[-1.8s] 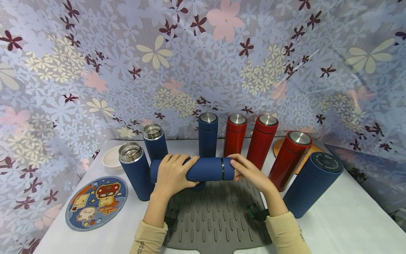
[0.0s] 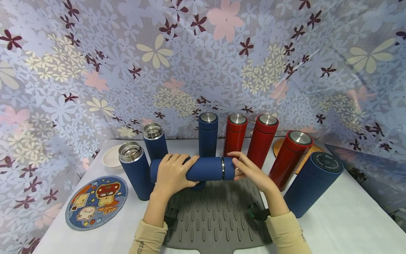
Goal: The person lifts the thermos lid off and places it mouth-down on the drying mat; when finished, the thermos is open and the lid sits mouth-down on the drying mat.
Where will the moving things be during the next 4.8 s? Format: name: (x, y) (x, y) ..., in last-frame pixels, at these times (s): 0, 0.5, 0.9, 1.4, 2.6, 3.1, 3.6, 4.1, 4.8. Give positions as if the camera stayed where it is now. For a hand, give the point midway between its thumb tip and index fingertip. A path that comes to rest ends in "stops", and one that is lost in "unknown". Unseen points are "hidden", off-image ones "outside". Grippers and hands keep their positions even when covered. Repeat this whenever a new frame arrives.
blue thermos body: (187, 169) (187, 169) (187, 168) (188, 169) (190, 160) (186, 142) stops
blue thermos lid with black top: (230, 168) (230, 168) (230, 168) (230, 168) (239, 161) (234, 163) (233, 164) (231, 165) (228, 166)
left hand: (203, 168) (203, 168) (203, 168) (203, 168) (200, 158) (192, 142) (193, 141) (192, 142) (189, 140)
right hand: (235, 157) (233, 163) (233, 158) (231, 160) (242, 159) (237, 162) (236, 162) (233, 163) (230, 164)

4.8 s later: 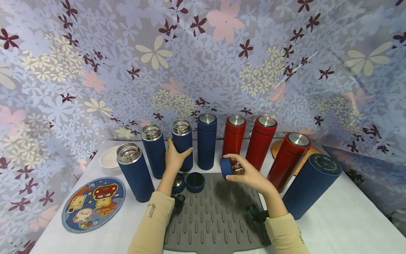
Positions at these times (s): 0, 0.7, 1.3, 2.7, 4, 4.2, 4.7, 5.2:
blue thermos lid with black top: (227, 168) (224, 171) (216, 182) stops
blue thermos body: (206, 146) (206, 146) (206, 146) (206, 146) (206, 146) (207, 144) (205, 139) (182, 155)
blue thermos lid with silver top: (207, 121) (207, 121) (207, 121) (207, 121) (207, 121) (207, 120) (201, 119) (173, 133)
left hand: (188, 141) (188, 141) (188, 141) (188, 141) (211, 136) (211, 137) (208, 133) (184, 148)
right hand: (229, 165) (224, 169) (217, 180) (241, 165) (243, 172) stops

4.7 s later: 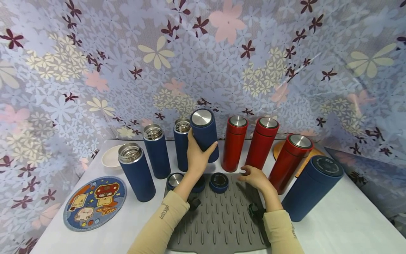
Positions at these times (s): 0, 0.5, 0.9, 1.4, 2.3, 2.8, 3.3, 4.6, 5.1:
blue thermos body: (206, 140) (180, 155) (180, 159) (185, 165) (187, 169) (185, 171) stops
blue thermos lid with silver top: (202, 119) (174, 133) (186, 135) (218, 153) (228, 168) (226, 168) stops
left hand: (209, 134) (185, 148) (188, 152) (203, 161) (208, 168) (207, 170) stops
right hand: (244, 173) (244, 173) (241, 168) (239, 151) (230, 157) (228, 160) (227, 164) (228, 162) (229, 166)

